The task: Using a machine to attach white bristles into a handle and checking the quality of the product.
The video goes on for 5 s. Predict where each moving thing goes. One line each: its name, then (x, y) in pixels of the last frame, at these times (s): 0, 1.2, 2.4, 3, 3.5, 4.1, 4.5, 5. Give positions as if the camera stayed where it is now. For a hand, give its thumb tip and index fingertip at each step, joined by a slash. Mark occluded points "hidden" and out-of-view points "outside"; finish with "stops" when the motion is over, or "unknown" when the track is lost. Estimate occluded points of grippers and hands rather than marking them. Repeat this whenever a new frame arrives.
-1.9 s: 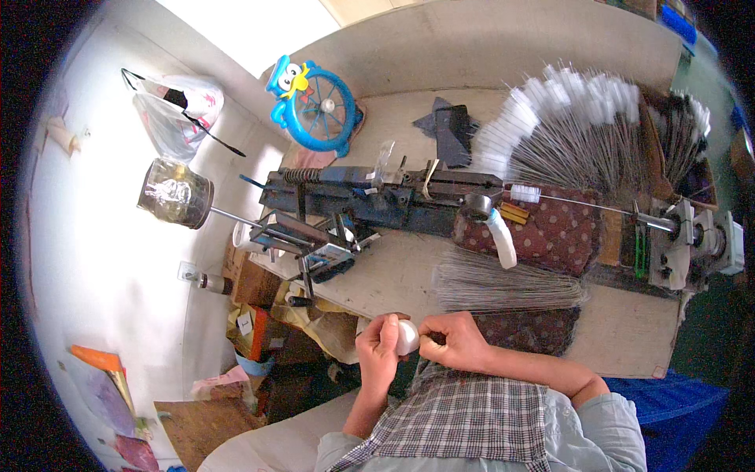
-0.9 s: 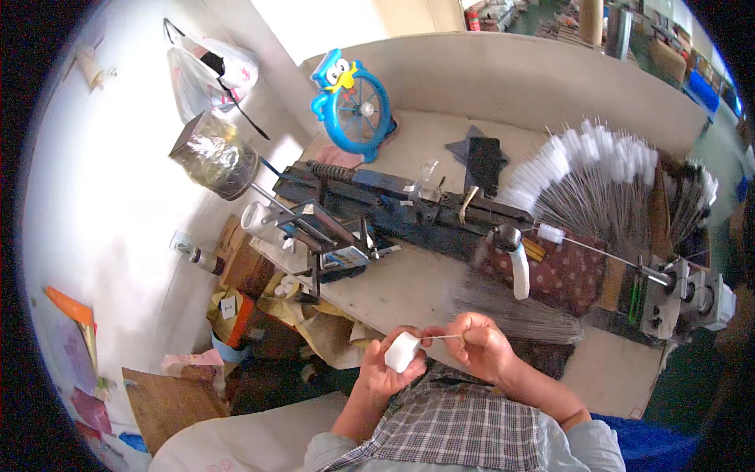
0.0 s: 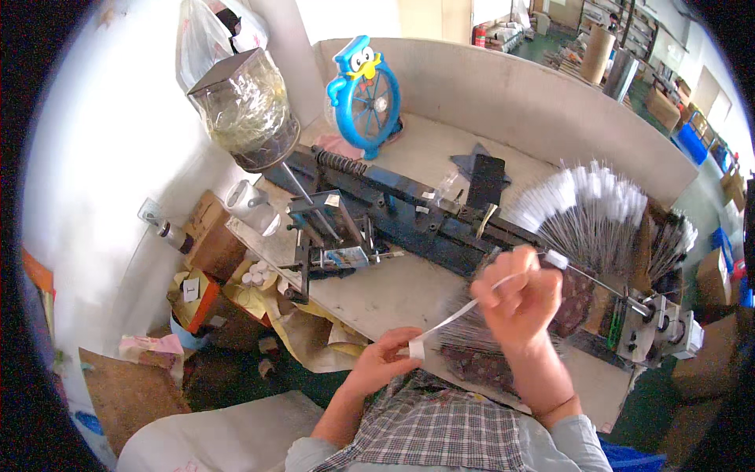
round bundle of white bristles: (416, 349) (395, 315) (348, 291) (355, 287) (327, 282) (339, 285) (378, 283) (384, 270)
white paper wrapper strip: (458, 314) (415, 342) (432, 316) (409, 364) (415, 317) (415, 310) (423, 302) (426, 300)
plastic-wrapped weight on a metal rod: (245, 111) (245, 111) (245, 111) (245, 111) (245, 111) (245, 111) (245, 111) (274, 106)
left hand: (416, 361)/(415, 330) (391, 318)/(387, 300) (335, 309)/(350, 285) (348, 300)/(347, 279) (347, 294)/(305, 272) (362, 286)/(321, 278) (399, 298)/(366, 274) (399, 286)/(378, 261)
right hand: (548, 263)/(522, 290) (441, 387)/(426, 372) (541, 288)/(523, 304) (515, 469)/(491, 460) (496, 344)/(491, 331) (488, 350)/(491, 328) (369, 215)/(371, 192) (305, 183)/(309, 193)

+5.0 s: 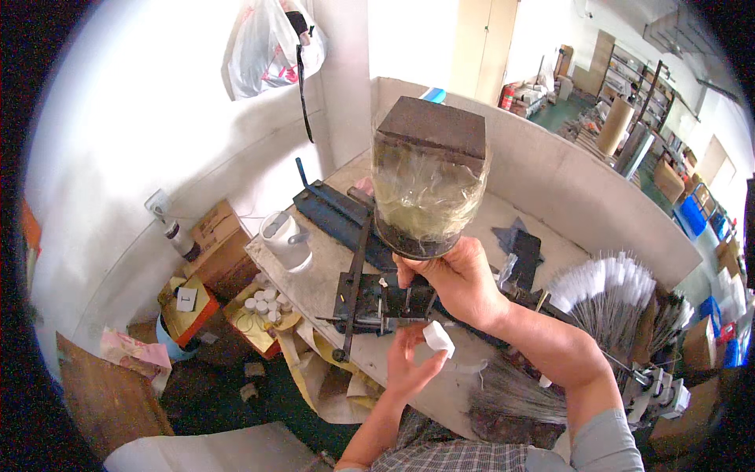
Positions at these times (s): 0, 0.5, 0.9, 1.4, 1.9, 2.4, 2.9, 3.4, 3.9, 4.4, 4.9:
round bundle of white bristles: (438, 339) (435, 343) (408, 335) (406, 314) (412, 316) (411, 319) (412, 313) (412, 312) (407, 320) stops
white paper wrapper strip: (470, 368) (468, 368) (462, 366) (448, 356) (449, 355) (444, 339) (455, 342) (488, 311) (422, 446) (320, 361) hidden
plastic-wrapped weight on a metal rod: (429, 177) (433, 178) (444, 110) (435, 103) (431, 134) (442, 126) stops
left hand: (445, 353)/(427, 327) (444, 358)/(423, 329) (427, 338)/(387, 326) (421, 317)/(384, 314) (424, 317)/(390, 313) (441, 339)/(410, 315) (442, 322)/(406, 305) (444, 312)/(409, 307) (421, 390)/(382, 341) (318, 362)/(322, 361) (335, 377)/(317, 362)
right hand: (407, 254)/(405, 265) (408, 256)/(406, 267) (412, 211)/(403, 224) (407, 211)/(393, 215) (417, 244)/(428, 232) (431, 322)/(439, 319) (438, 308)/(435, 319) (494, 290)/(482, 305) (399, 427)/(389, 417) (422, 380)/(416, 370) (456, 289)/(452, 255)

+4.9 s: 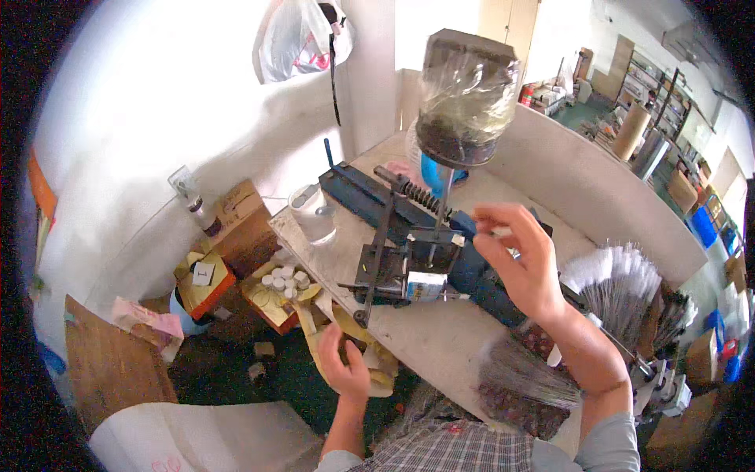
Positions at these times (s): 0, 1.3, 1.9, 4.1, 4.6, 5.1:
plastic-wrapped weight on a metal rod: (467, 99) (441, 100) stops
clamp lever with white handle: (556, 354) (556, 354) (552, 345) (530, 332) stops
left hand: (350, 345)/(334, 329) (466, 282)/(441, 252) (443, 336)/(435, 313) (519, 404)/(537, 373) (524, 398)/(541, 375) (528, 396)/(534, 378)
right hand: (476, 247)/(473, 215) (427, 188)/(424, 198) (550, 371)/(551, 358) (547, 417)/(559, 395) (541, 403)/(549, 394) (538, 405)/(550, 396)

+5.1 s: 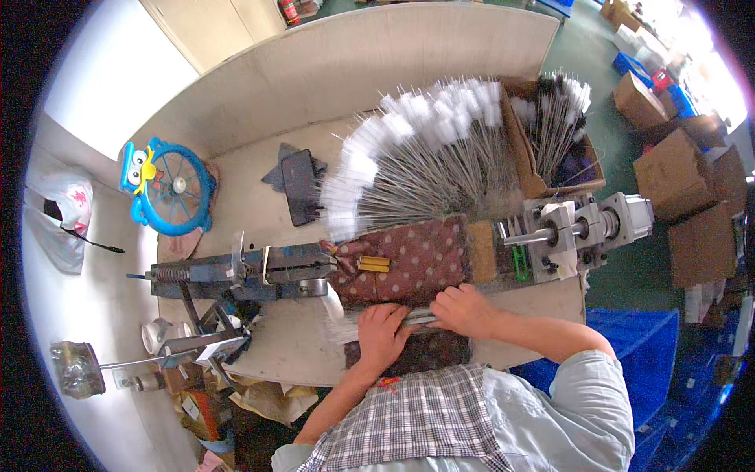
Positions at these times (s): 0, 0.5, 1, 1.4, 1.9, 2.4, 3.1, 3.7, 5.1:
bundle of thin metal wires: (413, 317) (414, 320) (415, 324) (414, 313) (394, 317) (389, 314) (382, 317) (402, 315) (402, 315)
single thin metal wire: hidden hidden hidden hidden hidden hidden hidden (404, 307) (400, 258)
left hand: (414, 329)/(406, 309) (415, 331)/(407, 313) (400, 327)/(402, 312) (417, 337)/(403, 307) (395, 343)/(382, 333) (393, 337)/(388, 331) (356, 339)/(352, 336) (377, 335)/(367, 325) (389, 314)/(387, 307)
right hand: (434, 329)/(440, 312) (444, 330)/(446, 314) (444, 325)/(445, 318) (445, 326)/(445, 304) (429, 319)/(432, 312) (405, 329)/(409, 323) (411, 328)/(416, 324) (436, 312)/(439, 306) (390, 270)/(386, 262)

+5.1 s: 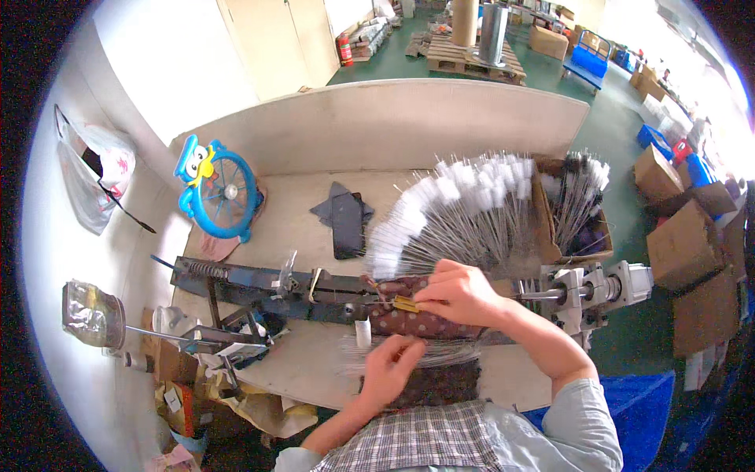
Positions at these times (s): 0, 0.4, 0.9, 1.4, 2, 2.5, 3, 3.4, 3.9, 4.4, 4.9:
clamp lever with white handle: (363, 333) (337, 324) (396, 333) (379, 328) stops
left hand: (417, 346)/(414, 340) (334, 309)/(369, 329) (390, 322)/(391, 319) (375, 331)/(364, 323) (328, 357)/(321, 348) (342, 357)/(338, 350) (340, 360)/(335, 350) (336, 367)/(331, 358) (340, 367)/(334, 356) (327, 366)/(324, 357) (311, 357)/(309, 351)
right hand: (424, 308)/(423, 301) (395, 297)/(400, 298) (446, 273)/(443, 271) (432, 278)/(422, 274) (450, 234)/(426, 225) (443, 261)/(421, 247) (498, 216)/(505, 214) (497, 209)/(502, 209) (492, 198)/(498, 196) (479, 176)/(481, 165) (471, 163)/(455, 146)

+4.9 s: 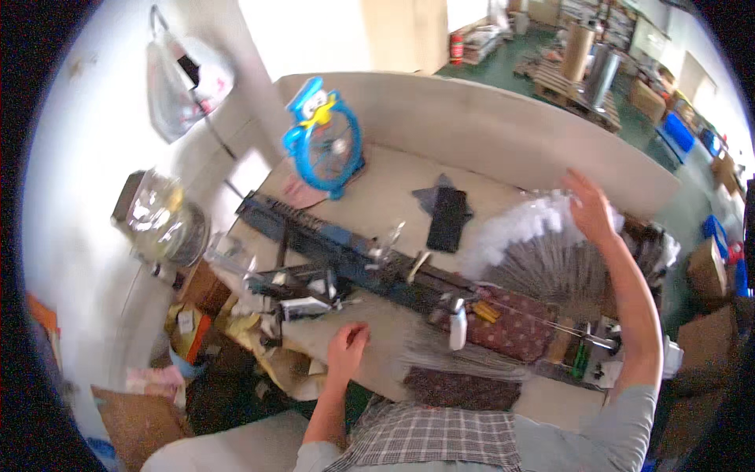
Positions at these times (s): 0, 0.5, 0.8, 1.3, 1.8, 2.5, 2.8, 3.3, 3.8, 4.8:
small yellow comb tool: (485, 312) (485, 312) (488, 314) (492, 318) (516, 323) (523, 328) (476, 296) (487, 307) hidden hidden
small tuft of white bristles: hidden hidden hidden (353, 307) (397, 322) (480, 300) (477, 300) (474, 300) (477, 301) (480, 302)
dark metal feeder lever with knob: (277, 289) (277, 289) (284, 310) (286, 294) stops
left hand: (364, 334)/(363, 327) (304, 343)/(299, 337) (305, 333)/(297, 325) (345, 305)/(355, 310) (392, 327)/(395, 330) (484, 309)/(488, 312) (476, 305)/(479, 311) (463, 299)/(480, 309) (472, 308)/(474, 304) (462, 304)/(472, 307)
right hand: (575, 202)/(565, 181) (488, 357)/(476, 345) (476, 317)/(479, 295) (490, 330)/(498, 316) (531, 331)/(526, 313) (532, 330)/(533, 319) (490, 300)/(494, 297) (489, 307)/(491, 303) (489, 316)/(491, 300) (488, 317)/(493, 299)

